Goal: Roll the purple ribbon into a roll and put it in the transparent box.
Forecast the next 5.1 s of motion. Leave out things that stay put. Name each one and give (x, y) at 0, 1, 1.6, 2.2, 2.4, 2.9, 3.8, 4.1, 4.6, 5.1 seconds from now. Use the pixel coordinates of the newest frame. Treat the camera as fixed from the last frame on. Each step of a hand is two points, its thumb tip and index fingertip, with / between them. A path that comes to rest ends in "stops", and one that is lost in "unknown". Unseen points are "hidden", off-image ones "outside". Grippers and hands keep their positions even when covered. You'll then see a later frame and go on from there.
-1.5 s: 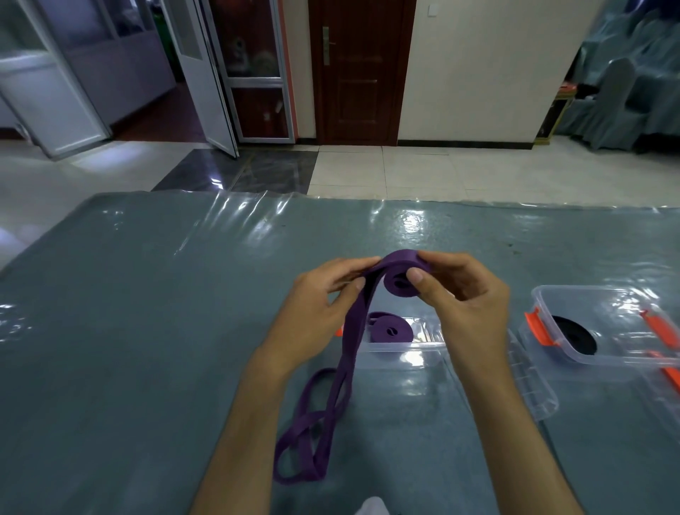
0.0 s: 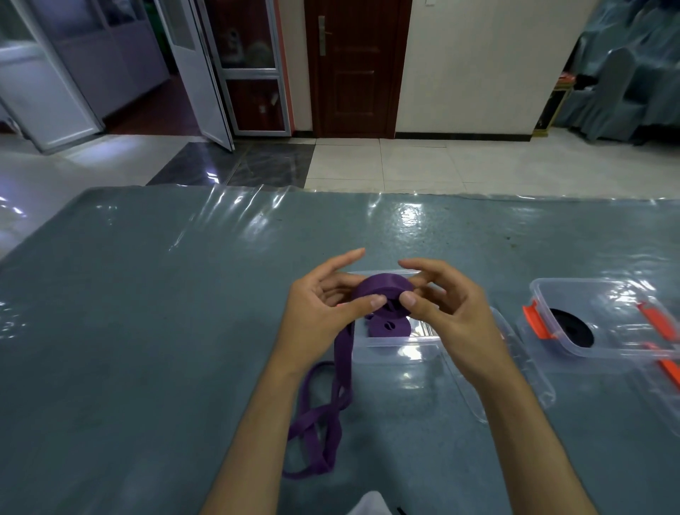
purple ribbon: (374, 295) (370, 293) (390, 278) (390, 204) (392, 160) (407, 11) (374, 220) (368, 230) (374, 225) (381, 231)
left hand: (383, 297)/(367, 251) (372, 276)/(350, 243) (384, 282)/(376, 247) (374, 216)/(371, 178) (361, 171)/(366, 137) (376, 34)/outside (381, 194)/(370, 188) (371, 206)/(356, 176) (362, 210)/(370, 177) (373, 211)/(370, 173)
right hand: (404, 291)/(403, 263) (387, 291)/(385, 277) (402, 278)/(416, 240) (403, 195)/(424, 160) (403, 149)/(430, 111) outside (396, 196)/(388, 186) (396, 219)/(397, 191) (393, 227)/(410, 208) (394, 215)/(426, 202)

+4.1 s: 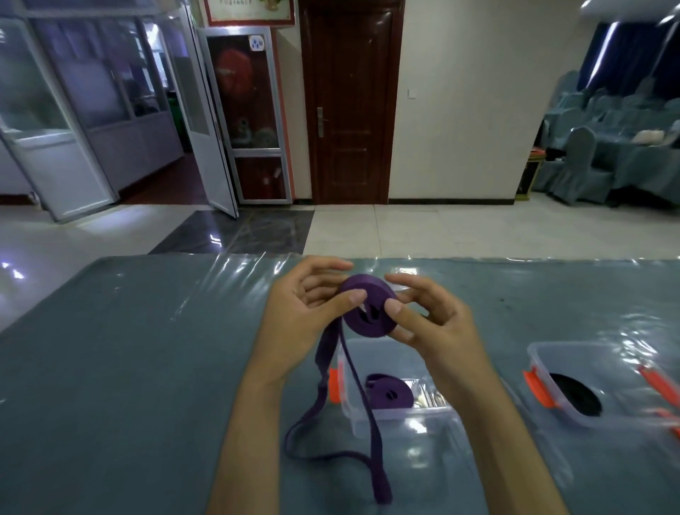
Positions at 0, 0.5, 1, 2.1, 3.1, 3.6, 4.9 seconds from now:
purple ribbon: (363, 311) (369, 307) (375, 314) (371, 321) (369, 313) (361, 320) (371, 331)
left hand: (366, 291)/(352, 265) (358, 293)/(364, 265) (367, 296)/(364, 264) (357, 297)/(358, 277) (356, 300)/(343, 269) (348, 297)/(339, 278) (353, 314)/(347, 295)
right hand: (387, 301)/(387, 275) (385, 309)/(399, 291) (385, 301)/(412, 288) (373, 319)/(398, 292) (373, 307)/(393, 257) (366, 316)/(379, 270) (372, 330)/(387, 283)

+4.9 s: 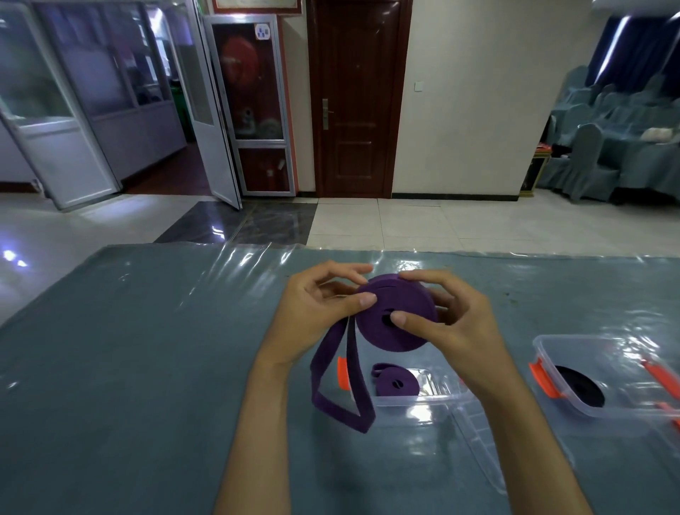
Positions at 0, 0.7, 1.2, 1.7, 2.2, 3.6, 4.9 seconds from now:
purple ribbon: (391, 314) (386, 321) (390, 324) (392, 328) (378, 354) (392, 336) (400, 335)
left hand: (372, 298)/(367, 280) (372, 294)/(368, 279) (371, 302)/(365, 278) (368, 298)/(354, 288) (367, 274)/(353, 265) (378, 330)/(366, 297) (381, 339)/(382, 314)
right hand: (393, 313)/(407, 268) (387, 320)/(417, 296) (391, 323)/(408, 276) (398, 321)/(409, 281) (372, 358)/(376, 318) (412, 310)/(404, 295) (410, 325)/(413, 294)

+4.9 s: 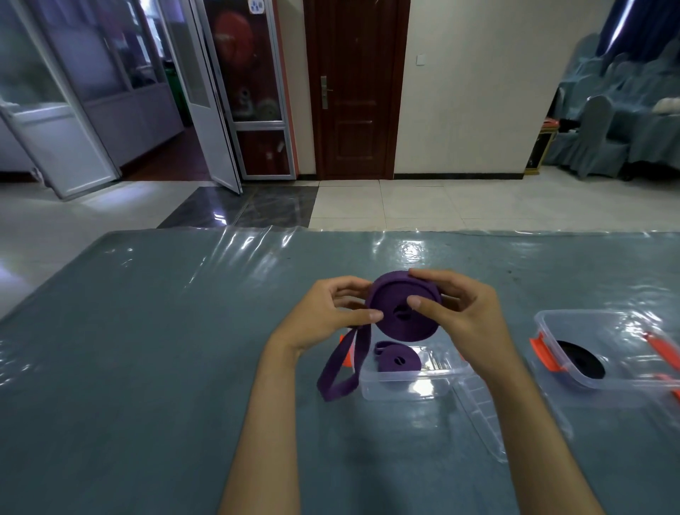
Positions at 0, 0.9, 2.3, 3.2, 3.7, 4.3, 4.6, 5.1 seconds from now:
purple ribbon: (399, 309) (383, 323) (400, 329) (410, 308) (405, 326) (419, 347) (429, 342) (418, 332)
left hand: (382, 314)/(382, 289) (370, 296)/(362, 280) (355, 348)/(351, 324) (353, 322)/(358, 312) (363, 325)/(380, 339) (329, 333)/(342, 329) (321, 339)/(313, 320) (323, 335)/(317, 323)
right hand: (410, 298)/(412, 268) (411, 307)/(403, 287) (410, 327)/(407, 285) (426, 309)/(431, 269) (418, 323)/(419, 281) (430, 344)/(420, 306) (434, 341)/(430, 307) (421, 333)/(419, 297)

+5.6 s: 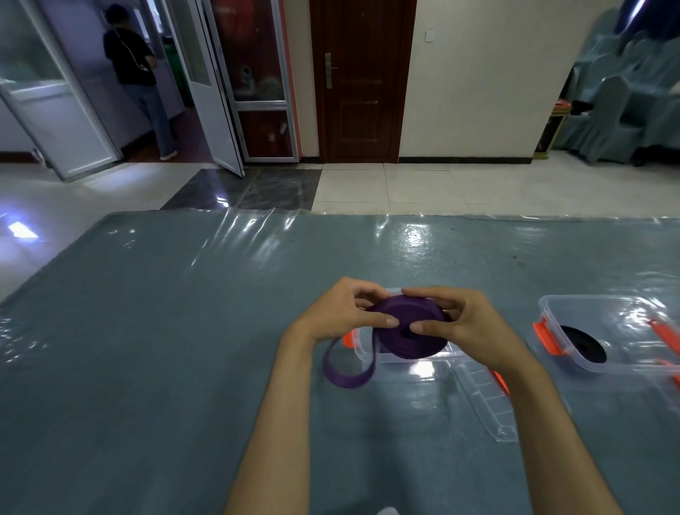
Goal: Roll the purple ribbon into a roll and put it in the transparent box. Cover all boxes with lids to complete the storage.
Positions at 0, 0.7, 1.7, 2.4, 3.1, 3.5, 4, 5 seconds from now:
purple ribbon: (407, 327) (413, 305) (412, 317) (414, 301) (402, 337) stops
clear lid with orange handle: (501, 383) (501, 383) (501, 383) (501, 383) (501, 383) (501, 383) (507, 381) (532, 438)
left hand: (396, 322)/(398, 304) (389, 290)/(393, 265) (384, 305)/(370, 306) (390, 308)/(382, 300) (386, 337)/(381, 328) (386, 333)/(380, 321) (386, 368)/(376, 343) (371, 390)/(376, 339)
right hand: (411, 328)/(404, 290) (428, 299)/(431, 269) (419, 316)/(432, 289) (424, 295)/(439, 293) (413, 340)/(418, 340) (418, 333)/(419, 330) (498, 365)/(497, 355) (524, 434)/(533, 431)

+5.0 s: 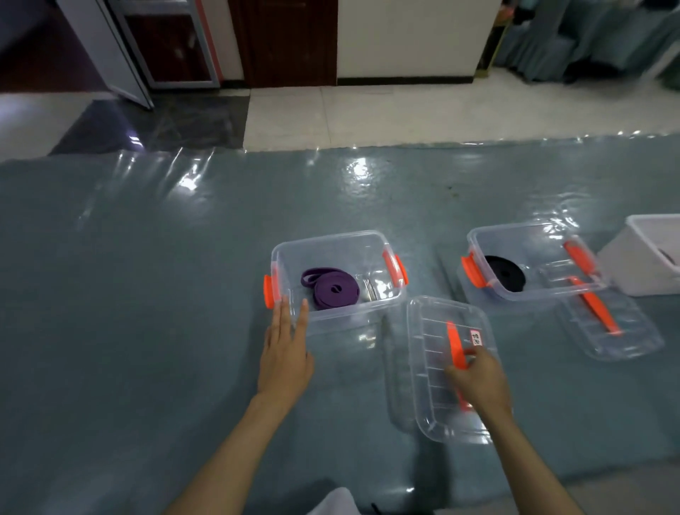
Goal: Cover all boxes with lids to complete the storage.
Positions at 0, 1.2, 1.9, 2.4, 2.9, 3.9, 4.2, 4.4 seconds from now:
clear lid with orange handle: (457, 367) (335, 278) stops
clear lid with orange handle: (598, 309) (598, 309) (598, 309) (598, 309) (598, 309) (571, 313) (595, 334) (616, 350)
left hand: (298, 352)/(298, 299) (282, 287)/(264, 277) (285, 288)/(272, 268) (361, 341)/(354, 314) (476, 383)/(475, 351) (531, 338)/(536, 288) stops
right hand: (448, 368)/(456, 364) (360, 273)/(348, 253) (392, 264)/(394, 251) (446, 341)/(441, 329) (562, 350)/(551, 343) (610, 306)/(610, 307) (633, 333)/(638, 332) (662, 354)/(664, 346)

